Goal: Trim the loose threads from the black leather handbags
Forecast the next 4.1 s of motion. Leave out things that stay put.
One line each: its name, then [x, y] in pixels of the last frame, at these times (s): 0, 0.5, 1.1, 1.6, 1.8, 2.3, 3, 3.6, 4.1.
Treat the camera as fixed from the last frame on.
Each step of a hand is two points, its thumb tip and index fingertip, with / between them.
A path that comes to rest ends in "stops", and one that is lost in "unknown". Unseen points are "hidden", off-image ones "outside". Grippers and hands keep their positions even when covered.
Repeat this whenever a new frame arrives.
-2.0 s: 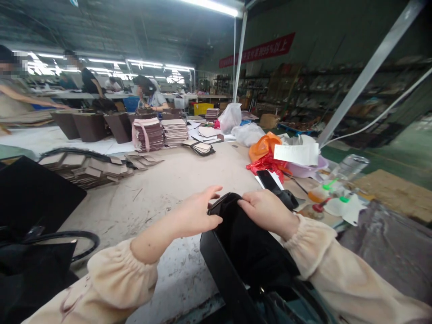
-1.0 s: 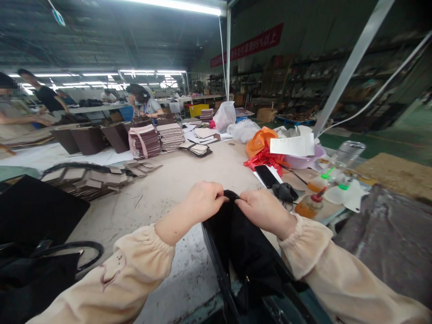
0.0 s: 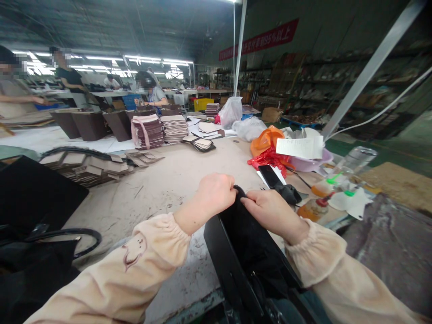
black leather handbag: [248, 259] [249, 259] [248, 260] [252, 258] [252, 254] [221, 227] outside outside [241, 312]
left hand: [234, 189]/[229, 192] [234, 189]/[229, 191] [232, 189]/[230, 189] [235, 193]/[232, 193] [235, 200]/[231, 175] [197, 211]/[202, 208] [209, 247]/[209, 234] [219, 232]/[222, 227] [228, 230]/[230, 231]
right hand: [244, 198]/[251, 210] [243, 198]/[252, 211] [242, 200]/[254, 211] [241, 189]/[246, 198] [243, 188]/[246, 196] [238, 198]/[241, 210] [250, 226]/[253, 229] stops

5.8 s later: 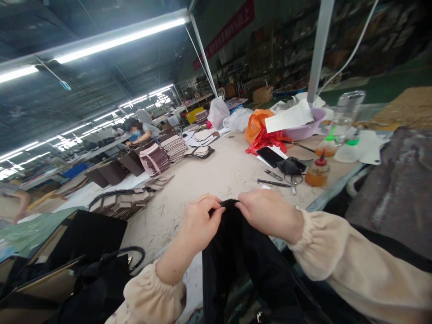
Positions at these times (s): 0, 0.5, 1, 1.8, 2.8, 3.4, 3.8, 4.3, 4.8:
black leather handbag: [246, 268] [247, 264] [242, 264] [245, 263] [246, 259] [248, 259] [248, 256] stops
left hand: [221, 208]/[223, 213] [220, 205]/[219, 211] [220, 209]/[220, 206] [222, 206]/[225, 207] [220, 203]/[223, 204] stops
right hand: [239, 203]/[247, 209] [237, 201]/[246, 208] [235, 201]/[245, 208] [237, 201]/[246, 208] [232, 203]/[239, 205] [232, 201]/[239, 205] [232, 200]/[237, 203] [231, 199]/[237, 204] [233, 203]/[235, 202]

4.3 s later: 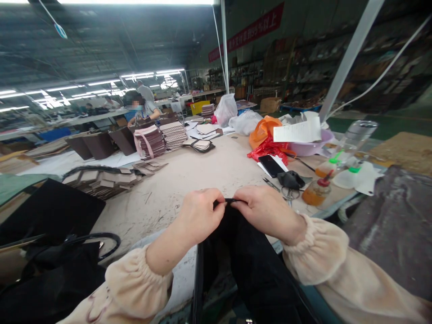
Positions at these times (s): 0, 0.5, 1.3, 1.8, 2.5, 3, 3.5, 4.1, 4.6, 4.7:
left hand: [221, 203]/[224, 205] [222, 202]/[225, 205] [222, 203]/[224, 205] [220, 208]/[217, 205] [218, 200]/[221, 201] [212, 190]/[212, 199] [214, 200]/[222, 199] [212, 201]/[220, 200] stops

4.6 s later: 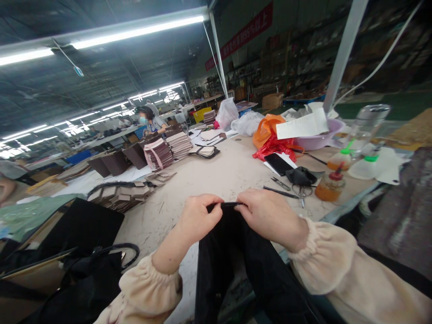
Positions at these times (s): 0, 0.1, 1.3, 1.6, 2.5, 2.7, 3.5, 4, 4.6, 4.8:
left hand: [217, 206]/[225, 204] [217, 206]/[225, 204] [215, 206]/[216, 212] [210, 202]/[213, 203] [193, 200]/[198, 196] [214, 213]/[216, 208] [224, 209]/[224, 210] stops

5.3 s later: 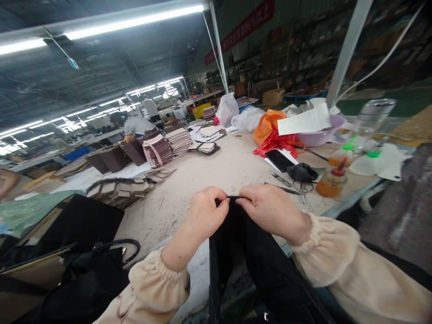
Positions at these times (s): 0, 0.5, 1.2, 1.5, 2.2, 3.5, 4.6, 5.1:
black leather handbag: [253, 265] [254, 266] [248, 265] [248, 264] [251, 263] [247, 267] [240, 270] [245, 243]
left hand: [225, 200]/[227, 203] [224, 201]/[227, 204] [219, 203]/[220, 196] [218, 202]/[221, 195] [215, 201]/[219, 197] [220, 201]/[220, 197] [205, 234]/[196, 208] [207, 222]/[188, 199]
right hand: [240, 199]/[248, 207] [237, 205]/[239, 203] [235, 195]/[242, 201] [237, 195]/[244, 200] [236, 198]/[245, 203] [272, 199]/[271, 205] [301, 283]/[268, 242] [291, 225]/[266, 200]

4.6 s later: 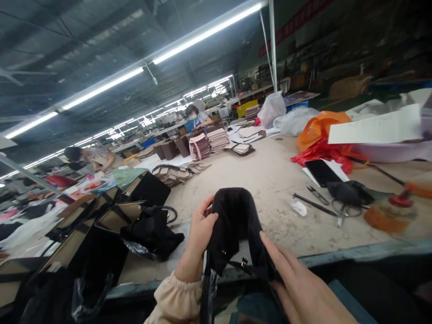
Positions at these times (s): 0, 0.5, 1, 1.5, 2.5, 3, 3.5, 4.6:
black leather handbag: [236, 248] [247, 233] [243, 232] [242, 231] stops
left hand: [217, 216]/[216, 197] [222, 210]/[212, 190] [219, 198]/[219, 196] [220, 194]/[220, 197] [222, 195]/[223, 196] [223, 196]/[222, 194] unknown
right hand: [286, 278]/[263, 236] [295, 233]/[275, 206] [290, 240]/[270, 209] [289, 242]/[269, 207] stops

